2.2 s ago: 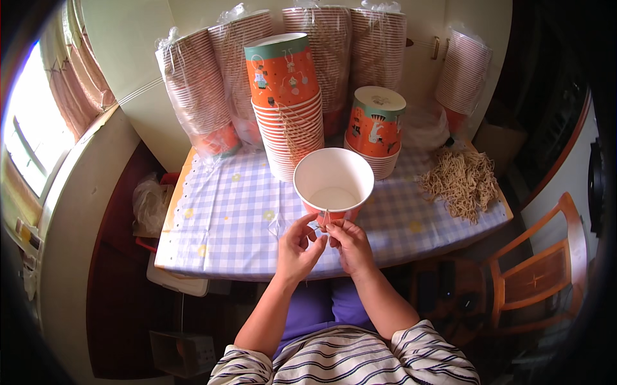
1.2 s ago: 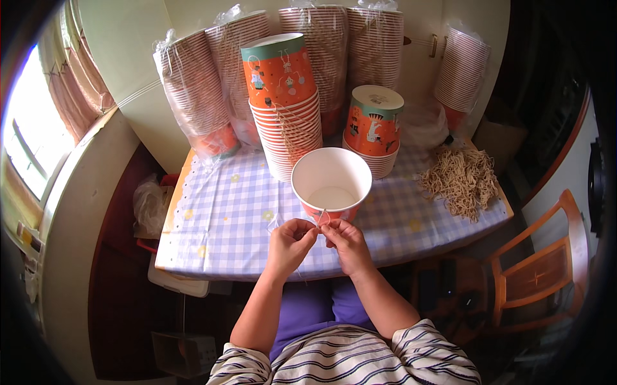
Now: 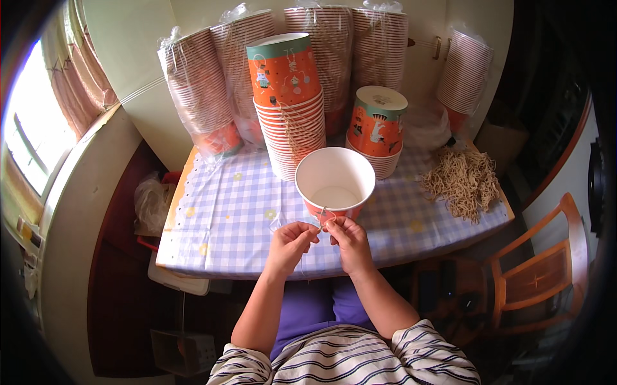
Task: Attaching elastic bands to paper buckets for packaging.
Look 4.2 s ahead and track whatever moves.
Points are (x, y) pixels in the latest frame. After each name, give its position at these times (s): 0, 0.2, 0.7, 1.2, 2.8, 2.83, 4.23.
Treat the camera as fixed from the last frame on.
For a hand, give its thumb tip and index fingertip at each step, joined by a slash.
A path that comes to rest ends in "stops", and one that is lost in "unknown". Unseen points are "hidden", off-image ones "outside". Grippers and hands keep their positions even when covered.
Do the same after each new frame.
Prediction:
tan elastic band: (322, 221) (323, 221) (324, 223) (324, 225) (334, 251) (334, 251) (334, 224)
left hand: (314, 228)/(318, 232) (316, 229)/(318, 232) (317, 234)/(319, 237) (319, 244)/(321, 247) (329, 211)/(339, 199) stops
right hand: (330, 221)/(326, 225) (330, 221)/(327, 225) (329, 221)/(326, 225) (321, 233)/(320, 234) (336, 218)/(331, 219) stops

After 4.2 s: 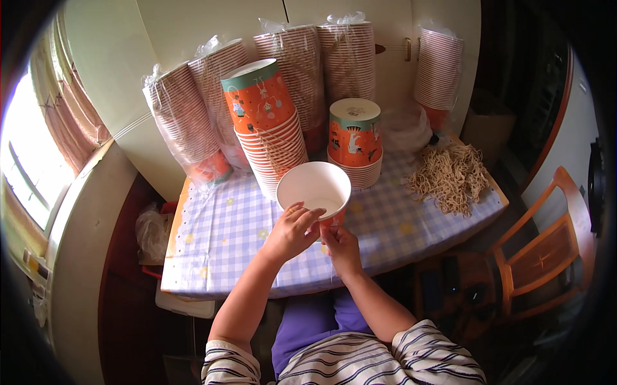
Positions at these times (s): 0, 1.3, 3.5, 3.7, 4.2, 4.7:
orange paper bucket: (313, 193) (318, 208) stops
tan elastic band: (323, 236) (358, 245) (319, 285) (318, 281) (351, 229) (316, 173)
left hand: (318, 226)/(322, 212) (302, 291)/(312, 301) (314, 292)/(316, 288) (313, 288)/(314, 280) (295, 208)/(291, 194) (291, 193)/(294, 186)
right hand: (322, 227)/(322, 235) (383, 198)/(378, 199) (324, 288)/(321, 285) (325, 282)/(323, 277) (330, 199)/(332, 195) (338, 184)/(340, 185)

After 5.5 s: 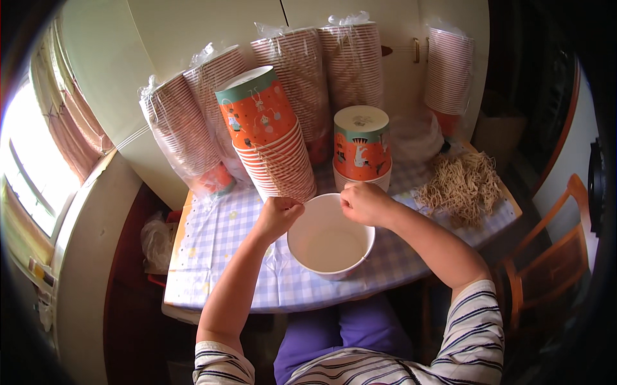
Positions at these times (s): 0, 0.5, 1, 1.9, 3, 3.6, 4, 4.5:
orange paper bucket: (331, 236) (328, 240) (328, 241) (337, 245) (337, 251) (339, 254) (332, 231) (320, 249)
tan elastic band: (323, 195) (322, 199) (322, 200) (306, 216) (302, 222) (302, 249) (309, 255) (309, 248)
left hand: (299, 209)/(300, 211) (300, 216)/(298, 217) (300, 216)/(296, 216) (291, 225)/(297, 235) (298, 229)/(300, 226) (293, 250)/(297, 253) (292, 286)/(295, 286) (285, 259)/(290, 260)
right hand: (347, 208)/(349, 208) (345, 211)/(346, 211) (345, 212)/(346, 211) (327, 212)/(329, 212) (309, 221)/(310, 221) (305, 245)/(308, 232) (342, 274)/(331, 262) (325, 236)/(315, 232)

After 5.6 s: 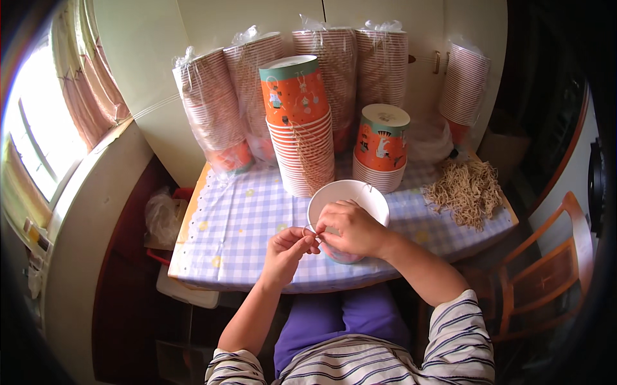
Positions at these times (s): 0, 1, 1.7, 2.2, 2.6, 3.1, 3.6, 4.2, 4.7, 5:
orange paper bucket: (348, 207) (325, 211) (310, 214) stops
tan elastic band: (317, 235) (316, 242) (304, 231) stops
left hand: (308, 237)/(312, 236) (314, 257)/(313, 254) (316, 257)/(313, 255) (316, 260)/(316, 255) (317, 260)/(313, 255) (315, 263)/(315, 261) (312, 260)/(311, 255) (317, 256)/(317, 254) stops
right hand: (324, 236)/(323, 231) (328, 253)/(325, 248) (327, 250)/(321, 250) (326, 251)/(320, 251) (325, 252)/(320, 254) (323, 251)/(317, 251) (328, 250)/(321, 247) (325, 249)/(321, 250) stops

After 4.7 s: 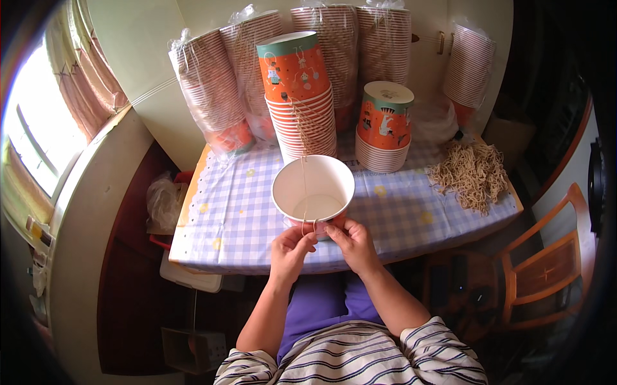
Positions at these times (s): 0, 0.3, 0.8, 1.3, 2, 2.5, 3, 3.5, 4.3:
orange paper bucket: (313, 193) (313, 193) (313, 194) (313, 195) (313, 194) (313, 194) (312, 195) (292, 204) (289, 202)
tan elastic band: (306, 210) (306, 210) (304, 210) (303, 212) (303, 212) (302, 212) (300, 214) (284, 226) (264, 212)
left hand: (313, 233)/(316, 231) (318, 234)/(317, 236) (304, 235)/(310, 237) (300, 237)/(309, 240) (316, 243)/(314, 238) (314, 248)/(314, 243) (312, 254)/(311, 249) (301, 260)/(303, 258) (315, 245)/(315, 234)
right hand: (328, 225)/(326, 230) (328, 225)/(326, 230) (332, 227)/(328, 230) (327, 233)/(322, 235) (327, 233)/(323, 236) (327, 229)/(324, 231) (317, 239)/(316, 238) (329, 219)/(326, 221) (326, 225)/(319, 228)

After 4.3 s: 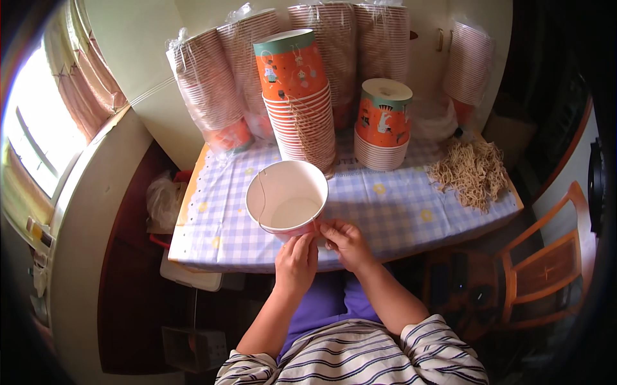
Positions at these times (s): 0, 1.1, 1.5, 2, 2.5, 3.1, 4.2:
tan elastic band: (262, 210) (263, 210) (262, 210) (263, 203) (264, 207) (333, 194) (313, 220)
left hand: (313, 243)/(313, 233) (311, 248)/(313, 240) (312, 249)/(314, 243) (257, 244)/(256, 230) (267, 234)/(263, 208) (266, 234)/(271, 227) (310, 223)/(311, 212)
right hand: (324, 224)/(318, 226) (316, 230)/(311, 230) (315, 225)/(309, 222) (335, 189)/(333, 183) (286, 209)/(279, 210) (342, 195)/(335, 186) (312, 229)/(314, 226)

